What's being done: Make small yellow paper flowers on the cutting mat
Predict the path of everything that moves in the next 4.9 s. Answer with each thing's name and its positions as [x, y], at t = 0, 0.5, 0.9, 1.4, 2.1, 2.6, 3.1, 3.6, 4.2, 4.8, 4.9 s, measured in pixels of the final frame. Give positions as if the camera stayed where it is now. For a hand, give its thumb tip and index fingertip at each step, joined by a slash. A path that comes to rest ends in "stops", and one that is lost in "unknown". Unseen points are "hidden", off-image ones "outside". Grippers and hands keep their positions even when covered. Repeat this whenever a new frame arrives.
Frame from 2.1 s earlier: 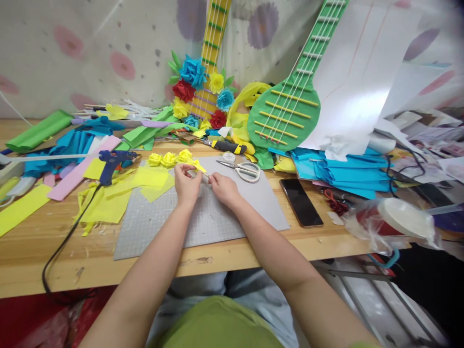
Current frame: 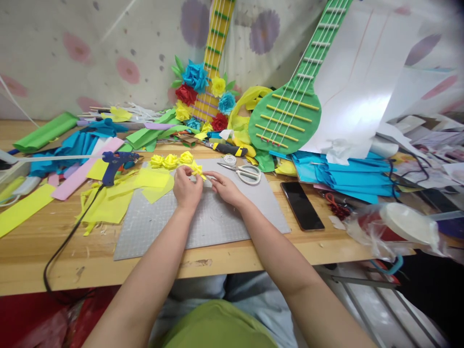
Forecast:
folded yellow paper flower piece: [197, 170] [200, 170] [201, 171] [203, 174] [204, 177] [204, 173] [203, 174] [205, 175] stops
thin wooden skewer: [215, 181] [218, 182] [230, 189] [230, 190] [230, 192] [230, 191] [231, 190] [232, 190] [233, 189] stops
left hand: [196, 176]/[191, 170] [199, 178]/[192, 170] [203, 180]/[198, 170] [204, 179]/[200, 171] [204, 181]/[201, 173] [204, 179]/[198, 171] [203, 180]/[197, 172] [203, 179]/[199, 174] [196, 175]/[193, 173] [204, 181]/[202, 181] [204, 181]/[202, 181]
right hand: [213, 182]/[202, 173] [213, 182]/[203, 176] [209, 178]/[209, 179] [208, 177]/[204, 174] [210, 177]/[207, 178] [207, 178]/[206, 176] [208, 179]/[208, 178] [210, 177]/[208, 177] [210, 178]/[210, 179] stops

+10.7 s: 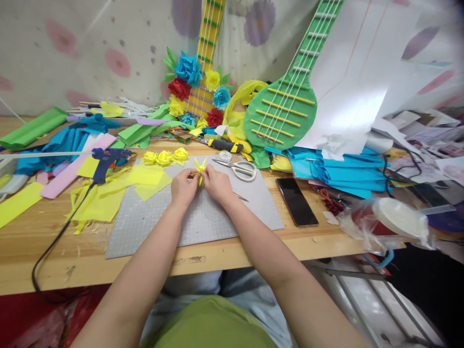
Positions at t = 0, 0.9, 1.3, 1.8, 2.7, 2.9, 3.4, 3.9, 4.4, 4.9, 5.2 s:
left hand: [199, 174]/[199, 173] [193, 173]/[195, 176] [196, 174]/[195, 177] [202, 175]/[200, 171] [190, 170]/[190, 168] [197, 173]/[197, 172] [198, 174]/[197, 173] [196, 176]/[198, 171] [202, 174]/[201, 172] [201, 174]/[200, 179] [202, 178]/[204, 174]
right hand: [202, 174]/[205, 173] [200, 175]/[202, 174] [199, 177]/[201, 176] [207, 174]/[208, 171] [213, 175]/[213, 172] [202, 179]/[206, 171] [209, 178]/[207, 171] [210, 178]/[209, 172] [210, 177]/[207, 174] [207, 175]/[207, 174] [208, 173]/[206, 173]

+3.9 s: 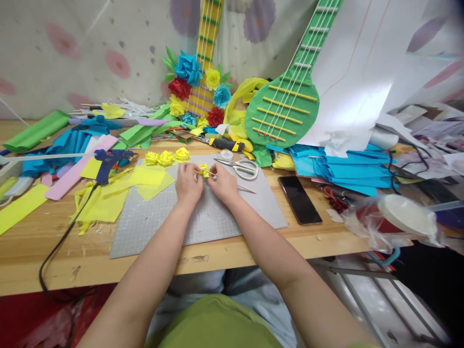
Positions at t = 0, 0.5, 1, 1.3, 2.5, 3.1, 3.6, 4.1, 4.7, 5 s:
thin wooden skewer: [229, 182] [229, 181] [229, 181] [229, 182] [230, 178] [230, 178] [230, 176] [229, 174] stops

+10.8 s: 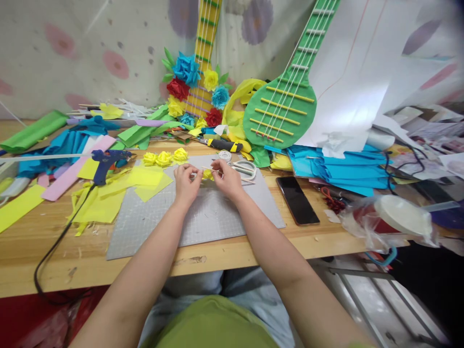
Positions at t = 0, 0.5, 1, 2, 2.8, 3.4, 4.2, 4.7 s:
folded yellow paper flower piece: [207, 175] [208, 175] [207, 177] [201, 184] stops
thin wooden skewer: [227, 170] [227, 172] [227, 175] [228, 189] [232, 197] [228, 196] stops
left hand: [202, 172]/[201, 173] [203, 172]/[203, 173] [200, 170]/[202, 174] [195, 181]/[196, 181] [189, 188]/[187, 184] [196, 187]/[200, 183] [198, 188]/[198, 189] [196, 189]/[198, 189]
right hand: [214, 173]/[211, 166] [213, 173]/[210, 167] [213, 174]/[210, 167] [205, 187]/[204, 180] [213, 184]/[209, 183] [206, 188]/[203, 186] [202, 187]/[205, 189] [201, 193]/[200, 189]

